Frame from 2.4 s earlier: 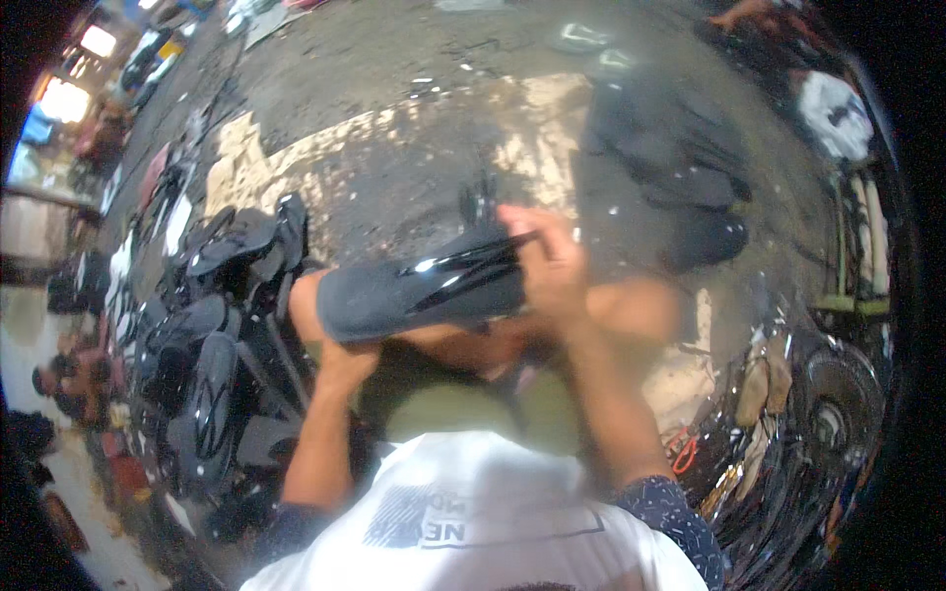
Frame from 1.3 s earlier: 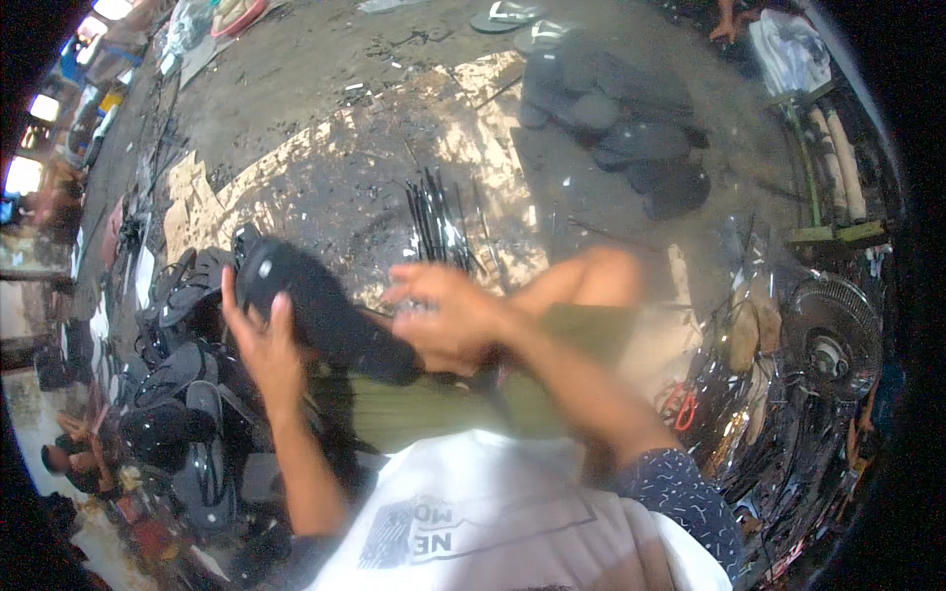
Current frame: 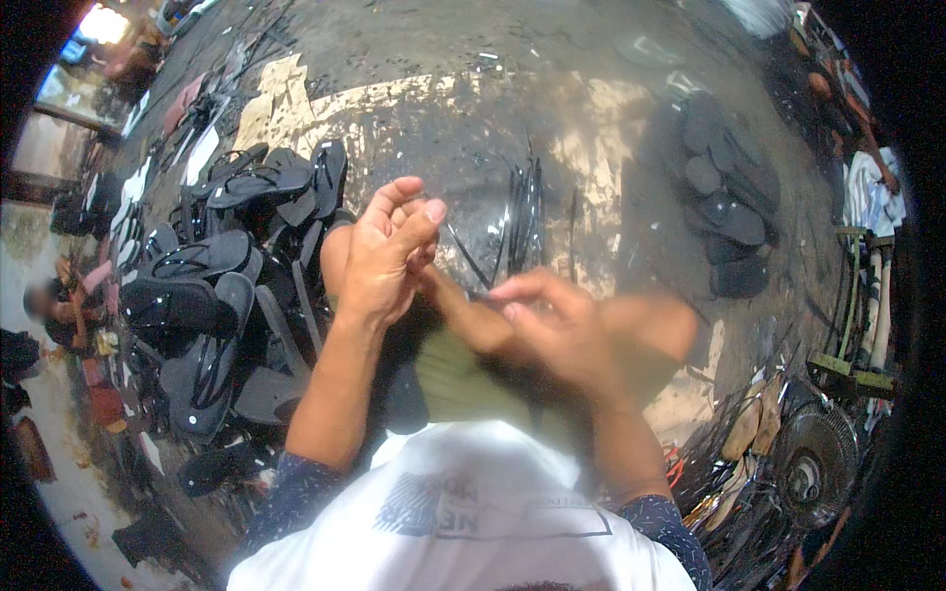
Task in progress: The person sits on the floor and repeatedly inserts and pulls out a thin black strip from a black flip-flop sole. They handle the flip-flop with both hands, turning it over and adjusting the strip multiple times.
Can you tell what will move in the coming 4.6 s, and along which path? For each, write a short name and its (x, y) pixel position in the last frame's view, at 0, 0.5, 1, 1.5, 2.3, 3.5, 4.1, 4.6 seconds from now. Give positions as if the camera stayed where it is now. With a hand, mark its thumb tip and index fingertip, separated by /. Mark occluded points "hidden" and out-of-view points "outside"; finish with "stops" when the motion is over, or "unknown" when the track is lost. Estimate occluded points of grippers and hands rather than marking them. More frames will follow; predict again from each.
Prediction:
black flip-flop sole with small white sticker: hidden hidden hidden hidden hidden (400, 354) (429, 285) (454, 248)
thin black flip-flop strap: (467, 257) (449, 226) (472, 235) (474, 240) (449, 264) hidden (508, 305) hidden
left hand: (432, 206)/(425, 187) (425, 217)/(422, 190) (442, 238)/(440, 197) (449, 242)/(447, 201) (427, 268)/(425, 243) (401, 317)/(376, 245) (410, 267)/(394, 238) (461, 273)/(438, 225)
right hand: (508, 311)/(499, 294) (567, 246)/(570, 215) (526, 270)/(500, 232) (517, 269)/(494, 237) (465, 288)/(475, 267) (666, 554)/(664, 543) (522, 332)/(527, 316) (484, 275)/(500, 267)

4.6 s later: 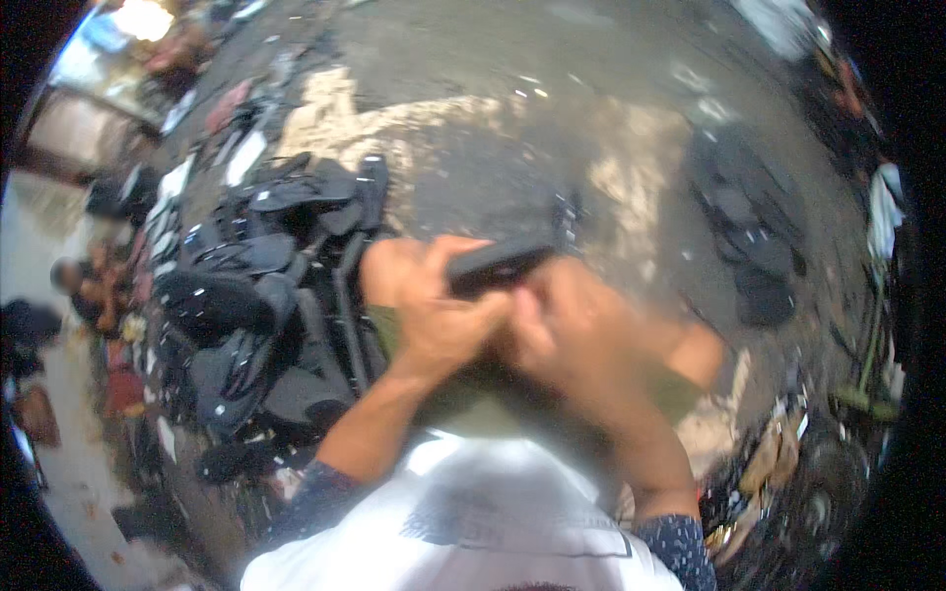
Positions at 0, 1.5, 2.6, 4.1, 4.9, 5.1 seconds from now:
black flip-flop sole with small white sticker: (500, 266) (560, 259) (527, 264) (528, 259) (556, 260) (554, 257)
thin black flip-flop strap: hidden (561, 277) (572, 262) (555, 299) (573, 302) (562, 321)
left hand: (503, 290)/(486, 242) (488, 267)/(471, 223) (509, 187)/(520, 173) (550, 281)/(527, 225) (543, 297)/(544, 253) (545, 297)/(541, 253)
right hand: (526, 293)/(542, 287) (589, 252)/(572, 252) (588, 264)/(583, 249) (557, 285)/(569, 275) (555, 291)/(570, 287) (558, 288)/(570, 284)

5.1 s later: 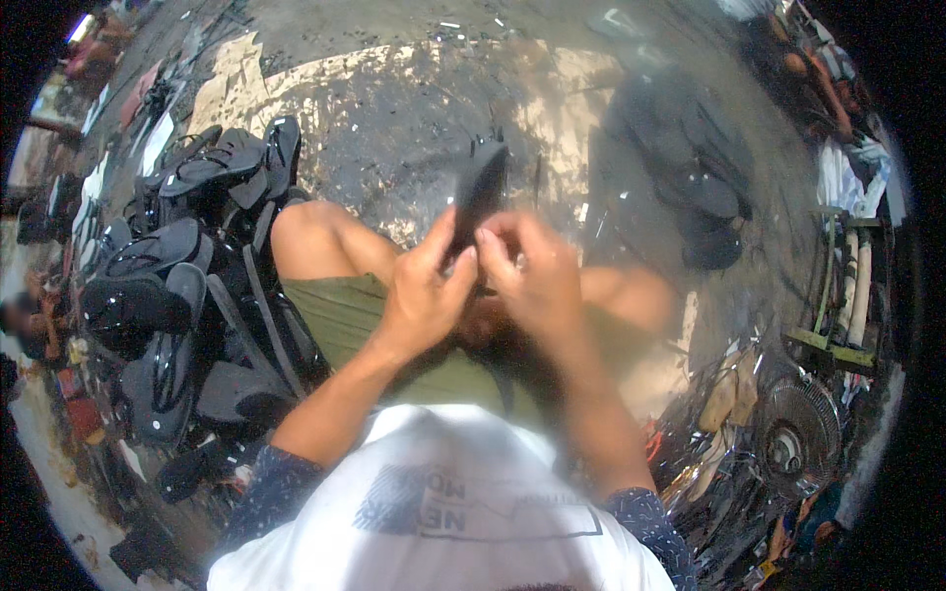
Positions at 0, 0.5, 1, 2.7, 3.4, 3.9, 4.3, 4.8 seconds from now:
black flip-flop sole with small white sticker: (475, 204) (369, 157) hidden hidden hidden hidden hidden hidden
thin black flip-flop strap: (489, 273) (371, 163) hidden hidden hidden hidden hidden hidden
black flip-flop sole with white label: hidden hidden hidden hidden hidden hidden (345, 348) (400, 231)
thin black flip-flop strap: hidden hidden hidden (384, 238) (405, 206) (412, 222) (418, 235) (425, 251)
left hand: (468, 249)/(460, 200) (277, 159)/(266, 134) (101, 231)/(76, 221) (330, 222)/(333, 207) (397, 224)/(399, 177) (328, 248)/(311, 199) (328, 321)/(309, 272) (406, 253)/(402, 214)
right hand: (482, 238)/(494, 232) (469, 176)/(476, 153) (653, 131)/(657, 113) (465, 154)/(472, 152) (449, 232)/(430, 201) (525, 341)/(505, 323) (674, 555)/(651, 571) (446, 267)/(454, 248)

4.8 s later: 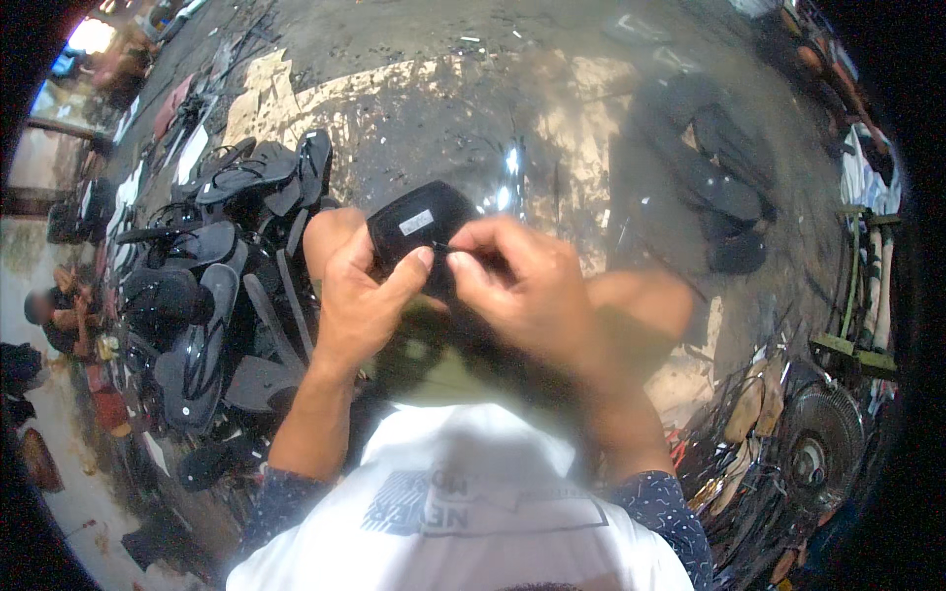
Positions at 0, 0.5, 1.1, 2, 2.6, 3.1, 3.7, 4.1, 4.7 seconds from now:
black flip-flop sole with white label: (421, 233) (440, 229) (470, 219) (521, 198) (454, 236) (441, 229) (442, 217) (459, 222) (485, 230)
thin black flip-flop strap: (442, 250) hidden hidden (477, 163) (440, 257) (525, 249) (452, 261) (466, 257) (498, 274)
left hand: (427, 253)/(423, 218) (438, 259)/(430, 226) (449, 262)/(446, 206) (450, 225)/(456, 199) (448, 186)/(471, 176) (453, 216)/(450, 197) (466, 239)/(456, 210) (472, 243)/(447, 194) (479, 254)/(478, 215)
right hand: (461, 265)/(470, 248) (459, 256)/(473, 245) (480, 244)/(495, 228) (510, 207)/(493, 224) (509, 247)/(505, 242) (532, 189)/(543, 178) (485, 224)/(497, 217) (491, 227)/(504, 219) (495, 243)/(500, 231)

